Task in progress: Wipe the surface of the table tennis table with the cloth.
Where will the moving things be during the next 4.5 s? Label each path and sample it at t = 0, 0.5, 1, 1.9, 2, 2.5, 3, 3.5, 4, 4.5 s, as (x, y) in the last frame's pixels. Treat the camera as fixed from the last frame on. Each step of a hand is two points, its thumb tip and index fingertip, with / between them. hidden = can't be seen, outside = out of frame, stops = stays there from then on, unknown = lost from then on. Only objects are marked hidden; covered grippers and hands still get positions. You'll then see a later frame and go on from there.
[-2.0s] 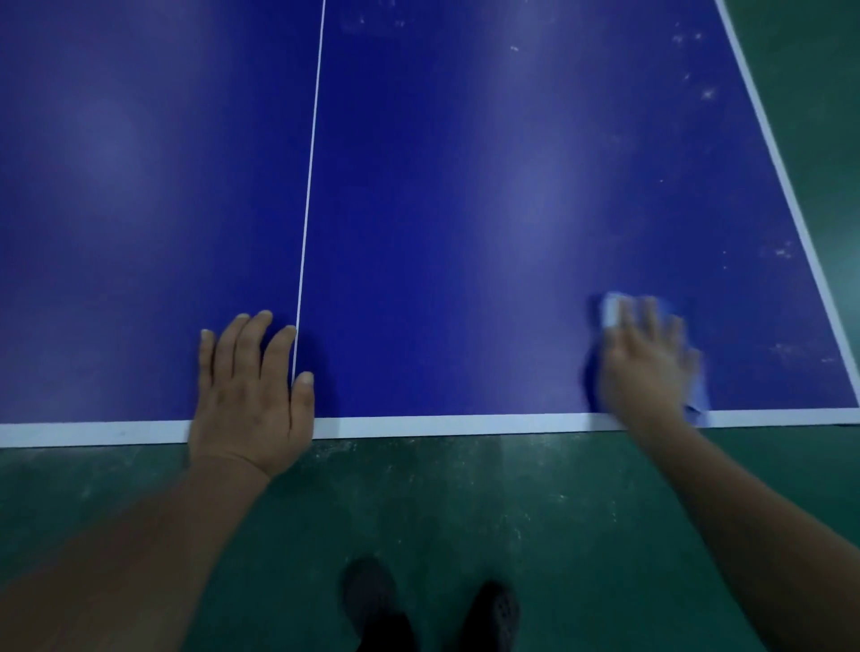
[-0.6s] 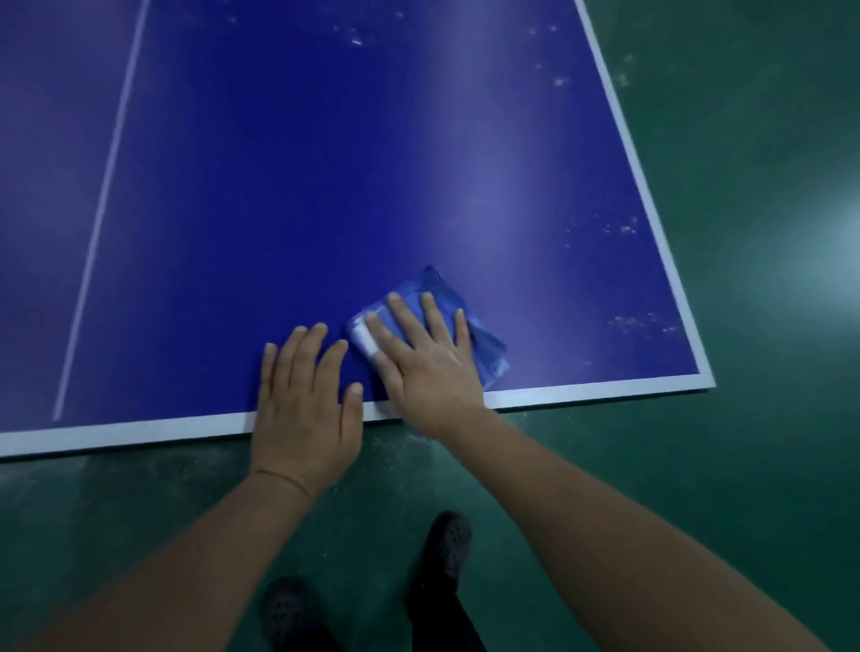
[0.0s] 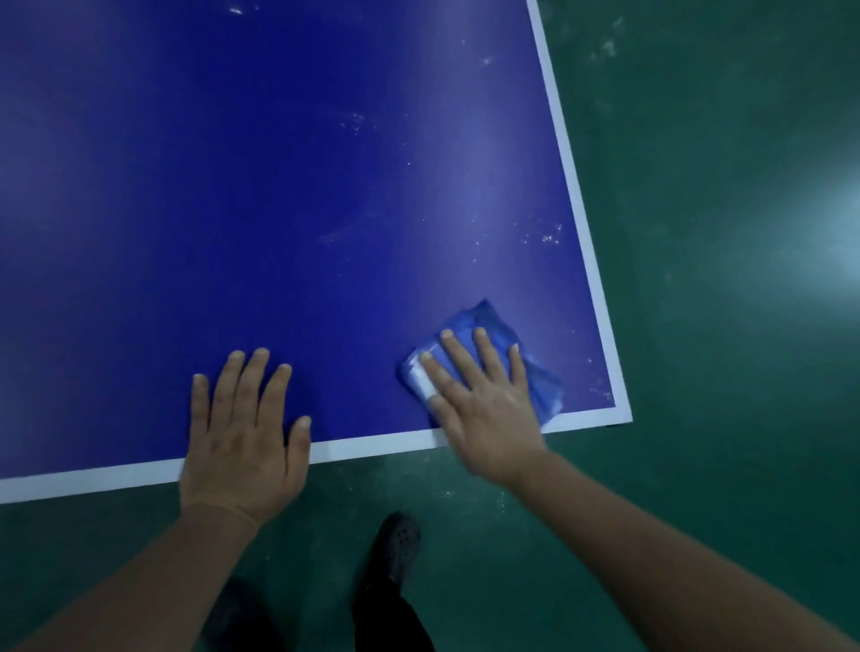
blue cleaning cloth: (481, 368) (564, 372) (625, 322) (512, 369) (594, 336) (585, 366) (551, 372) (440, 360) (509, 233) (499, 235)
left hand: (301, 415)/(271, 372) (300, 415)/(268, 376) (300, 415)/(268, 376) (300, 416)/(270, 374) (298, 416)/(268, 374) (301, 416)/(268, 374) (300, 415)/(271, 374) (258, 398)/(233, 358) stops
right hand: (436, 393)/(429, 356) (521, 372)/(519, 337) (632, 294)/(628, 290) (491, 381)/(471, 357) (572, 327)/(565, 302) (564, 362)/(555, 337) (523, 361)/(527, 330) (409, 375)/(404, 344) (487, 221)/(491, 195) (479, 232)/(474, 206)

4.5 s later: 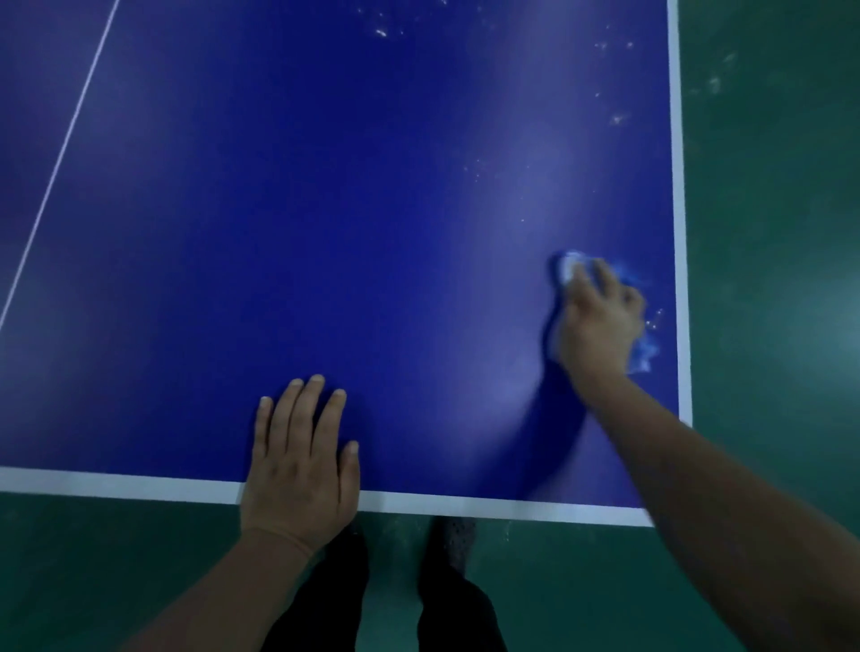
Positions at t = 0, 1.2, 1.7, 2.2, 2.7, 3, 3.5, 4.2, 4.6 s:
blue cleaning cloth: (599, 312) (668, 291) (633, 438) (633, 467) (577, 322) (643, 233) (484, 147) (415, 200) (443, 114)
left hand: (346, 439)/(328, 391) (522, 455)/(483, 416) (523, 455)/(485, 415) (525, 455)/(487, 415) (516, 456)/(455, 432) (534, 431)/(475, 431) (529, 432)/(473, 429) stops
right hand: (579, 305)/(578, 274) (655, 290)/(628, 269) (616, 455)/(589, 441) (619, 495)/(590, 479) (561, 347)/(534, 328) (618, 251)/(596, 229) (462, 170)/(432, 137) (390, 224)/(347, 199) (408, 115)/(395, 81)

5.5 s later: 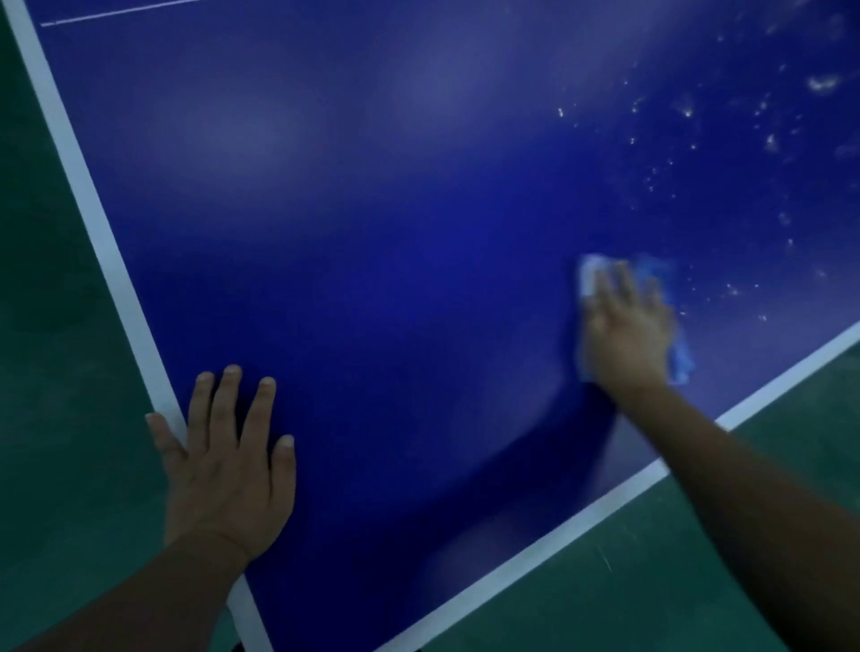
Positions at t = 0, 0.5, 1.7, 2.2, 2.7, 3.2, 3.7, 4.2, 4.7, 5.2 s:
blue cleaning cloth: (632, 320) (610, 376) (504, 456) (462, 498) (512, 372) (802, 300) (804, 336) (764, 298) (746, 309) (730, 282)
left hand: (281, 433)/(258, 387) (282, 434)/(258, 384) (281, 432)/(260, 383) (280, 431)/(258, 380) (343, 447)/(296, 395) (585, 427)/(545, 380) (581, 424)/(539, 382) (579, 424)/(539, 382) (580, 425)/(538, 385) (553, 351)/(500, 317)
right hand: (603, 302)/(603, 264) (565, 366)/(568, 331) (488, 496)/(450, 474) (441, 548)/(405, 513) (463, 391)/(451, 354) (785, 274)/(795, 252) (772, 329)/(759, 298) (729, 292)/(715, 259) (711, 304)/(694, 271) (695, 289)/(672, 261)

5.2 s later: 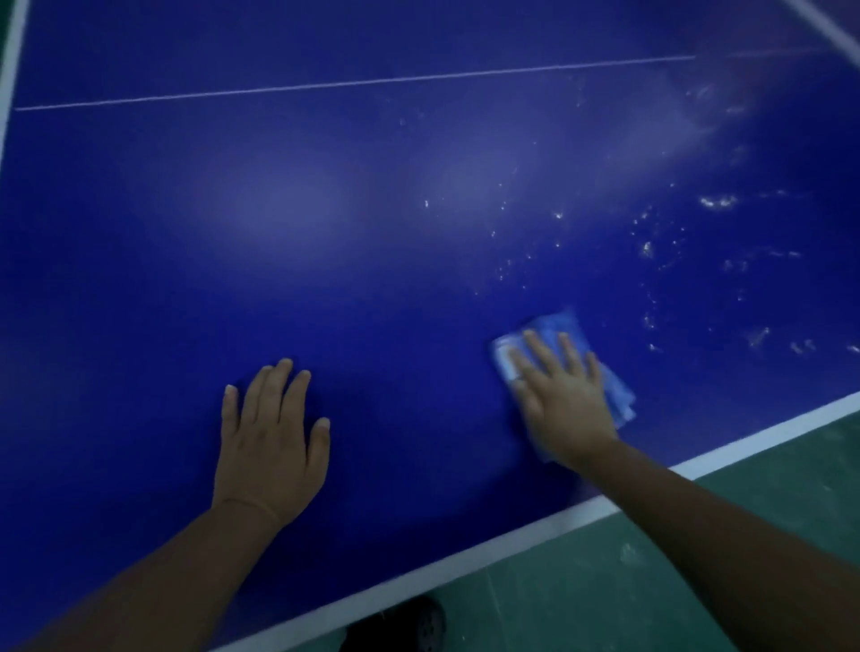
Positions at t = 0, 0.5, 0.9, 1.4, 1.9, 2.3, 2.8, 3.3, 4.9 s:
blue cleaning cloth: (560, 379) (409, 304) (501, 289) (520, 295) (491, 203) (460, 195) (502, 180) (374, 183) (464, 106)
left hand: (321, 419)/(299, 380) (317, 306)/(298, 277) (320, 307)/(303, 280) (315, 306)/(298, 282) (306, 301)/(287, 280) (312, 304)/(300, 289) (316, 258)/(303, 249) (323, 222)/(300, 210) (328, 229)/(308, 221)
right hand: (521, 381)/(512, 351) (371, 315)/(361, 286) (467, 282)/(470, 254) (483, 298)/(486, 273) (461, 196)/(463, 176) (434, 201)/(422, 183) (475, 175)/(468, 160) (341, 199)/(328, 183) (441, 101)/(443, 78)

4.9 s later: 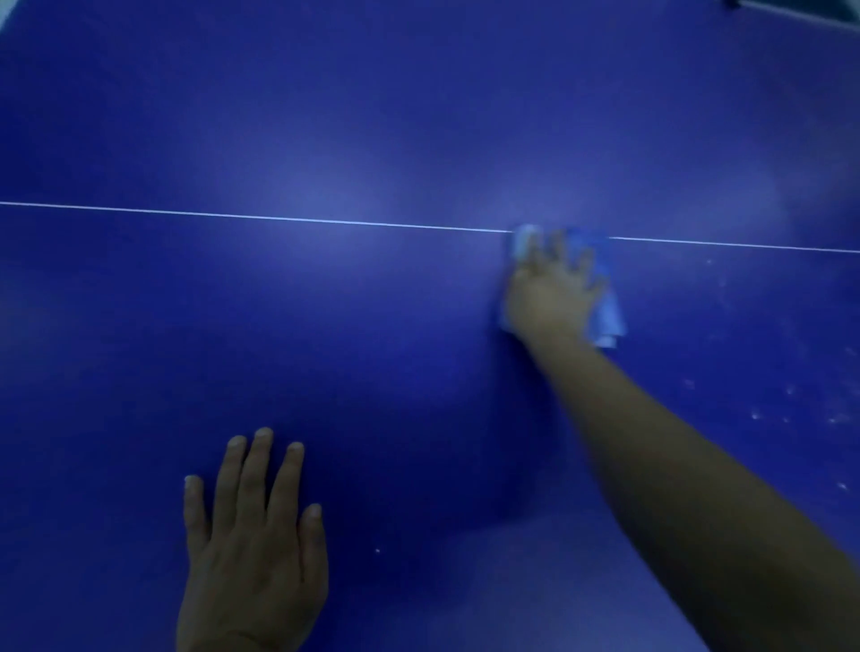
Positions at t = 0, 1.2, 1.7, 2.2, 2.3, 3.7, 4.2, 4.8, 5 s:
blue cleaning cloth: (560, 285) (399, 482) (482, 450) (592, 350) (539, 407) (533, 459) outside outside outside
left hand: (313, 509)/(291, 455) (279, 506)/(249, 448) outside outside outside outside outside outside outside
right hand: (529, 271)/(540, 236) (393, 520)/(341, 489) (452, 494)/(417, 449) (543, 351)/(537, 311) (498, 423)/(473, 379) (505, 494)/(467, 456) outside outside outside

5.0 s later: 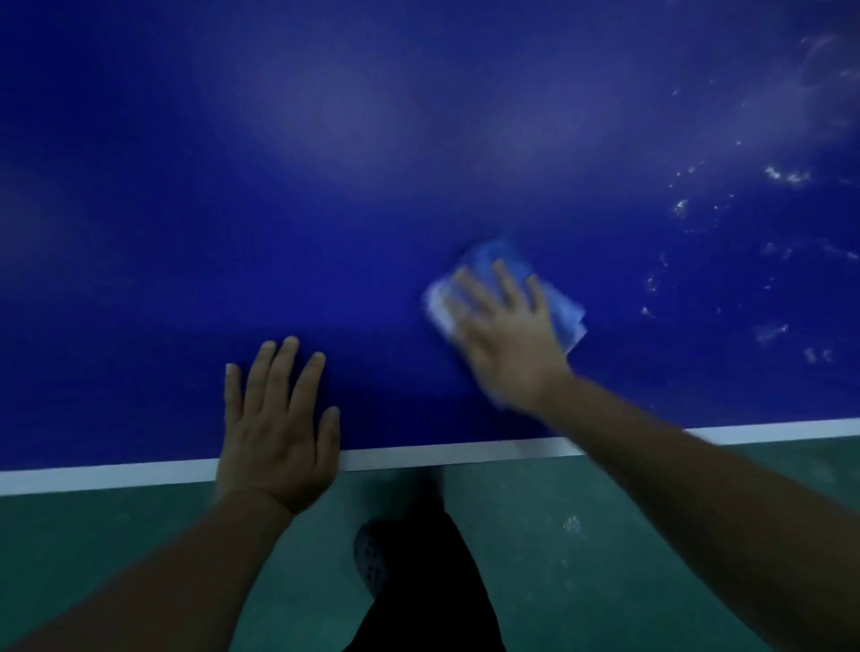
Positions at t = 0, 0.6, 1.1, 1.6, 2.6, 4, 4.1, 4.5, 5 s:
blue cleaning cloth: (504, 315) (435, 345) (538, 373) (589, 360) (719, 352) (688, 366) (688, 359) (677, 280) (674, 76)
left hand: (331, 407)/(311, 360) (330, 405)/(311, 359) (332, 409)/(310, 360) (476, 409)/(450, 363) (475, 406)/(441, 362) (476, 405)/(444, 357) (479, 406)/(446, 358) (520, 331)/(491, 300) (555, 122)/(524, 100)
right hand: (464, 328)/(447, 287) (405, 385)/(376, 351) (490, 377)/(488, 338) (543, 360)/(537, 326) (692, 318)/(710, 296) (641, 370)/(631, 333) (641, 371)/(625, 333) (645, 307)/(615, 284) (649, 89)/(623, 71)

